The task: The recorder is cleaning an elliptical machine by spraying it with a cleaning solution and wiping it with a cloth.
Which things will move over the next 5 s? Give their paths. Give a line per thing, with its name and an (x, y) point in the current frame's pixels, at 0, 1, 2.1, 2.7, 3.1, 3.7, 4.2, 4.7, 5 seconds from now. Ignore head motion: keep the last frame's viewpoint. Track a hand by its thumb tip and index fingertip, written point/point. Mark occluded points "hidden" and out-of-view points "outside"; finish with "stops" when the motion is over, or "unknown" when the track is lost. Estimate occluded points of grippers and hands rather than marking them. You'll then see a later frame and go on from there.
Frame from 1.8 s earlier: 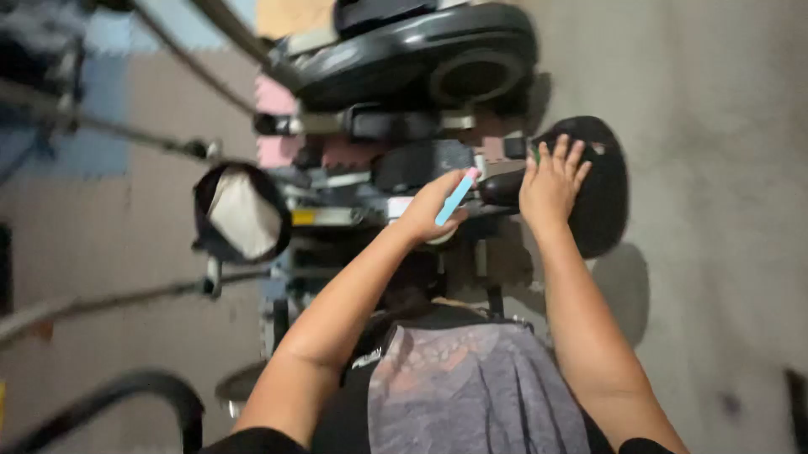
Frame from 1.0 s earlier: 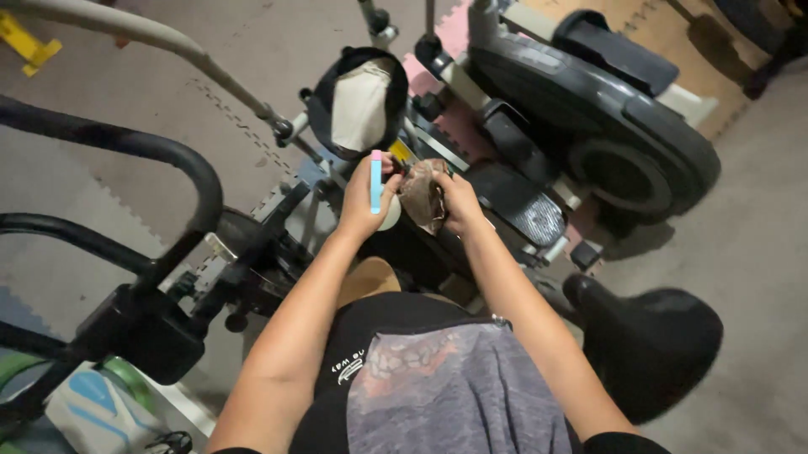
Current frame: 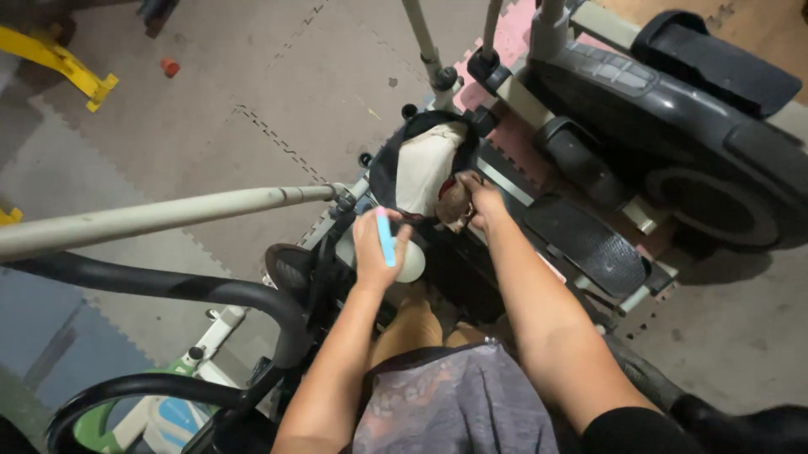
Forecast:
spray bottle with blue and pink trigger: (394, 247) (780, 401) outside (732, 401) (680, 395) (647, 395) (628, 374) (665, 368) (693, 382)
brown and black cleaning cloth: (454, 204) (733, 422) outside outside outside outside (643, 452) (633, 453) outside
red and black padded seat cover: (423, 166) outside outside outside outside outside outside outside outside
left hand: (407, 229)/(394, 218) outside outside (764, 432)/(802, 436) (709, 423)/(727, 417) (670, 421)/(688, 413) (649, 395)/(672, 389) (706, 396)/(726, 384) (732, 415)/(758, 400)
right hand: (464, 175)/(461, 174) (752, 405)/(768, 357) outside outside outside outside outside outside outside

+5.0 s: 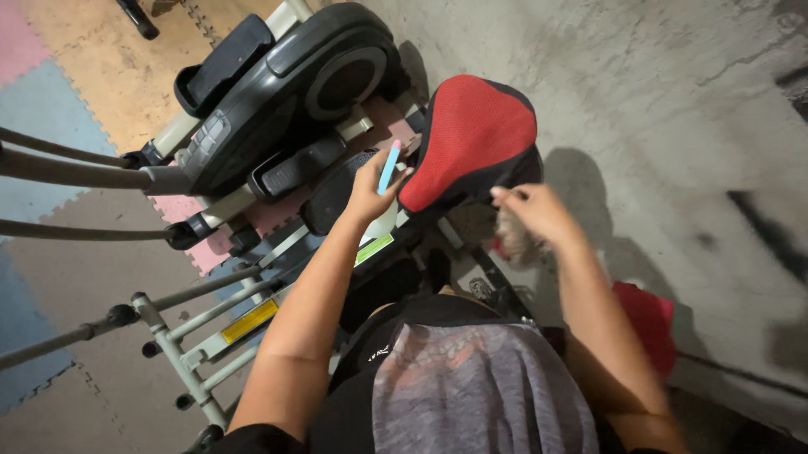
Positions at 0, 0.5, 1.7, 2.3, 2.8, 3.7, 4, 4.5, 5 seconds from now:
spray bottle with blue and pink trigger: (384, 192) (390, 187) (400, 194) (407, 199) (408, 202) (477, 241) (469, 243) (472, 241) (478, 250)
brown and black cleaning cloth: (514, 237) (575, 118) (539, 178) (550, 187) (562, 217) (534, 224) (541, 228) (529, 236) (522, 227)
left hand: (411, 171)/(403, 149) (416, 179)/(396, 148) (432, 197)/(416, 163) (433, 197)/(415, 167) (433, 199)/(415, 164) (486, 241)/(493, 205) (472, 239)/(478, 210) (476, 243)/(486, 207) (486, 245)/(506, 225)
right hand: (497, 193)/(502, 205) (514, 88)/(522, 92) (531, 139)/(534, 139) (551, 139)/(551, 143) (544, 168)/(545, 174) (539, 190)/(541, 188) (545, 191)/(542, 187) (539, 199)/(536, 200) (539, 190)/(534, 196)

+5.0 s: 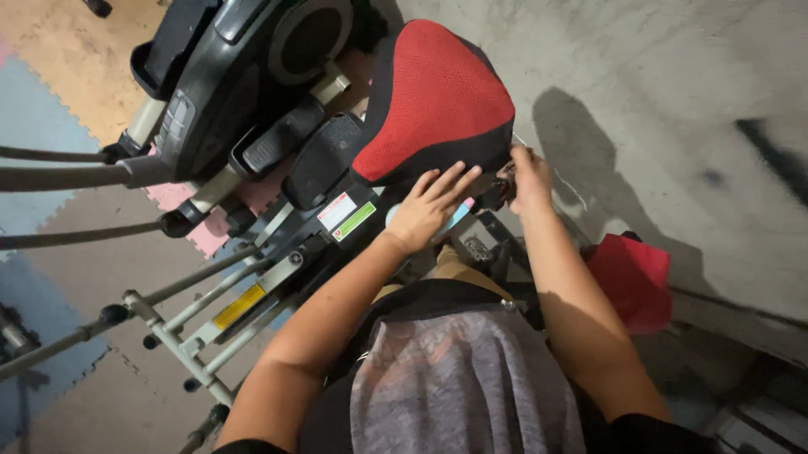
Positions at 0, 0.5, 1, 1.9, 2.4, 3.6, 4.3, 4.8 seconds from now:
spray bottle with blue and pink trigger: (444, 224) (448, 220) (446, 222) (443, 232) (448, 232) (416, 183) (419, 176) (418, 174)
brown and black cleaning cloth: (499, 189) (511, 168) (510, 175) (494, 200) (493, 200) (490, 62) (457, 22) (458, 32)
left hand: (452, 218)/(473, 194) (452, 225)/(470, 195) (451, 220)/(470, 196) (446, 237)/(457, 208) (450, 238)/(461, 210) (430, 184)/(427, 147) (435, 180)/(427, 139) (436, 170)/(426, 141)
right hand: (515, 146)/(511, 154) (520, 129)/(513, 128) (505, 133)/(501, 141) (505, 166)/(500, 167) (499, 166)/(498, 166) (440, 30)/(438, 46) (390, 25)/(397, 32) (392, 31)/(398, 49)

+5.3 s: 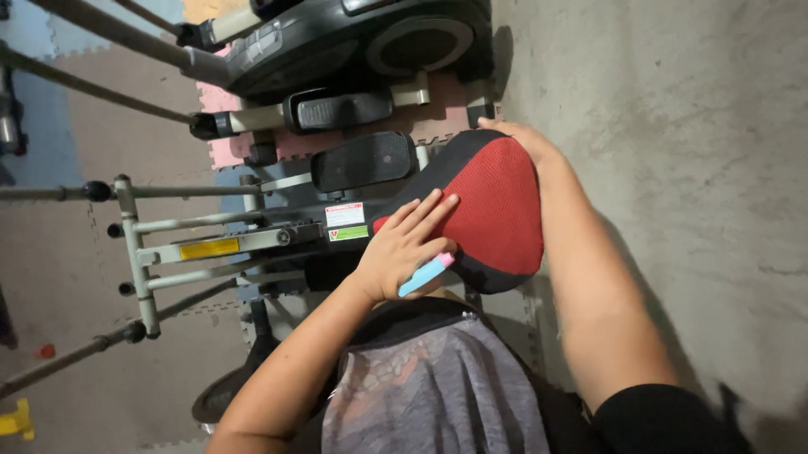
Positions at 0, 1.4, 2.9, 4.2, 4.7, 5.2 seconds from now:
spray bottle with blue and pink trigger: (424, 277) (421, 294) (416, 294) (410, 298) (359, 280) (371, 268)
brown and black cleaning cloth: hidden (485, 296) (465, 282) (453, 302) (483, 330) (442, 226)
red and black padded seat cover: (482, 209) (483, 214) (487, 210) (483, 221) (469, 232) (469, 232)
left hand: (444, 275)/(451, 250) (420, 306)/(470, 270) (416, 300)/(468, 272) (405, 309)/(462, 280) (373, 286)/(402, 245) (381, 277)/(398, 242)
right hand: (484, 120)/(475, 133) (523, 262)/(504, 246) (498, 273)/(500, 254) (476, 285)/(489, 277) (489, 320)/(491, 296) (387, 238)/(395, 203)

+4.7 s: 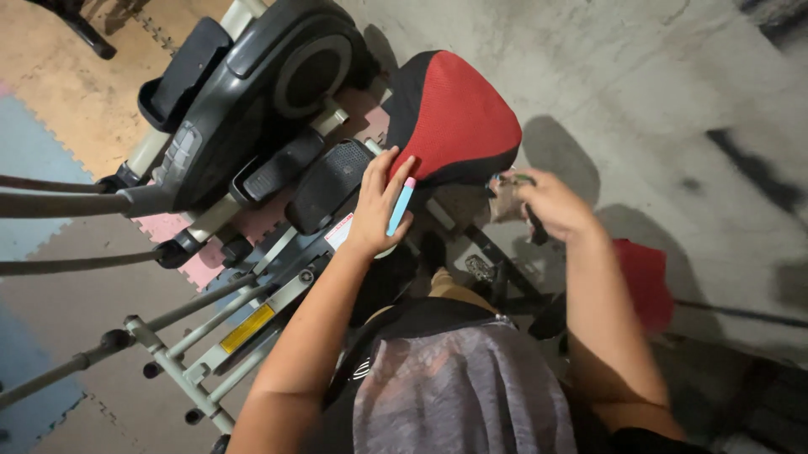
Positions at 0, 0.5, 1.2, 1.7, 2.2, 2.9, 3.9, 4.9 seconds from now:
spray bottle with blue and pink trigger: (396, 217) (398, 212) (403, 214) (403, 212) (410, 215) (416, 206) (409, 216) (429, 207)
brown and black cleaning cloth: (515, 204) (430, 132) (508, 75) (444, 111) (424, 53) (410, 45) (352, 138) (393, 72)
left hand: (409, 218)/(411, 159) (410, 218)/(405, 173) (409, 216)/(417, 168) (411, 216)/(417, 165) (417, 215)/(417, 168) (424, 205)/(419, 161) (418, 218)/(415, 174) (431, 198)/(422, 171)
right hand: (514, 191)/(502, 177) (396, 171)/(383, 141) (496, 96)/(489, 104) (412, 134)/(404, 103) (426, 51)/(424, 47) (422, 46)/(423, 46) (356, 112)/(341, 137) (391, 75)/(390, 93)

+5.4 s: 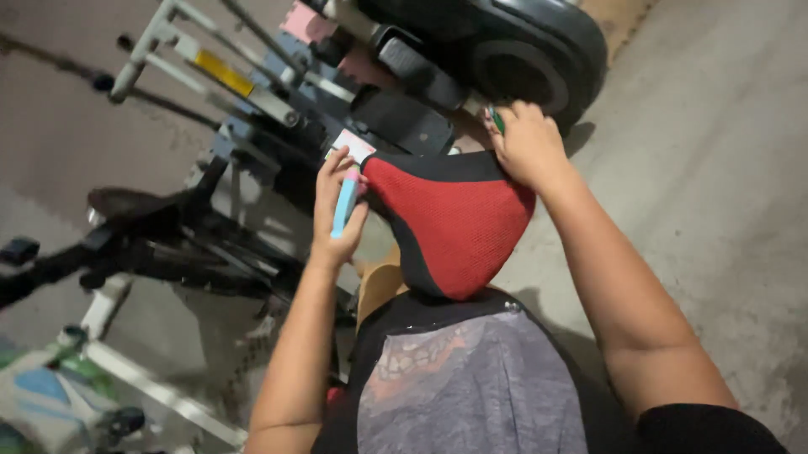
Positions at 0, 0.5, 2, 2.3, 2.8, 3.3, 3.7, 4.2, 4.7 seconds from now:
spray bottle with blue and pink trigger: (347, 212) (361, 203) (351, 217) (363, 256) (376, 233) (380, 232) (342, 224) (346, 83) (441, 61)
brown and black cleaning cloth: (494, 120) (383, 173) (409, 199) (371, 198) (352, 183) (442, 131) (411, 157) (415, 165) (464, 74)
left hand: (362, 206)/(360, 179) (373, 183)/(358, 162) (356, 194)/(335, 176) (371, 233)/(347, 220) (397, 212)/(353, 209) (395, 214)/(358, 204) (342, 198)/(303, 196) (341, 65)/(313, 48) (441, 32)/(415, 24)
right hand: (487, 130)/(491, 126) (381, 191)/(385, 143) (426, 218)/(376, 202) (378, 209)/(367, 194) (346, 187)/(365, 189) (430, 106)/(412, 125) (410, 170)/(397, 157) (412, 174)/(397, 170) (473, 100)/(449, 49)

